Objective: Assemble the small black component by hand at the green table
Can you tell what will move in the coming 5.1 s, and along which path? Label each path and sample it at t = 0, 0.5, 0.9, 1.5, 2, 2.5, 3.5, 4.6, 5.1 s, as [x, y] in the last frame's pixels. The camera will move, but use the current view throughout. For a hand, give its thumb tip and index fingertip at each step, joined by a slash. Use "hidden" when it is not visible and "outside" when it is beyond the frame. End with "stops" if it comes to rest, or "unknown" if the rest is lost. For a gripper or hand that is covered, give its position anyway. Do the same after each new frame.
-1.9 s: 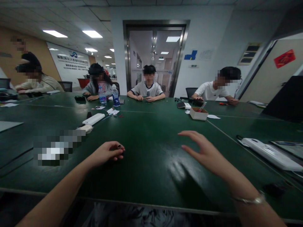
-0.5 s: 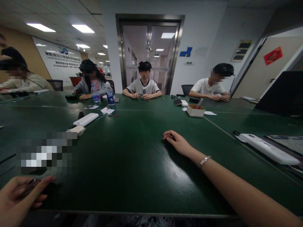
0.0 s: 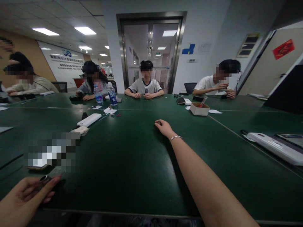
small black component: [158, 122] [159, 126] [157, 127] [152, 126] [151, 123] [153, 124] stops
right hand: [155, 124]/[155, 123] [156, 125]/[157, 127] [154, 128]/[155, 128] [149, 128]/[150, 127] [151, 122]/[151, 120] [153, 122]/[154, 120] stops

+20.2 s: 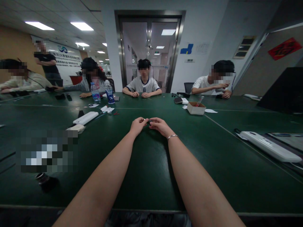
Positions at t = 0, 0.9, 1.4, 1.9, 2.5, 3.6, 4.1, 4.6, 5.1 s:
left hand: [148, 119]/[146, 123] [102, 126]/[96, 121] [96, 126]/[93, 122] [145, 127]/[144, 119] [147, 124]/[147, 122] [146, 121]/[146, 123] [146, 121]/[146, 123] [147, 121]/[148, 122] [145, 120]/[145, 126]

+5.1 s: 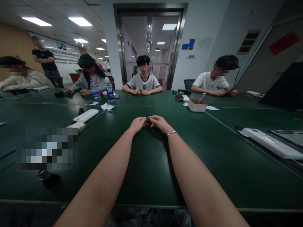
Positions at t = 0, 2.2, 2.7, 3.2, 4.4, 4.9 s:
black cylindrical part with silver ring: [43, 175] [43, 175] [43, 175] hidden [105, 147] [120, 132]
small black component: [148, 121] [225, 147] [266, 167] [274, 165] [280, 166] [276, 168]
right hand: [149, 119]/[148, 118] [214, 146]/[219, 145] [264, 159]/[262, 159] [262, 160]/[265, 158] [267, 162]/[270, 160] [267, 156]/[269, 150]

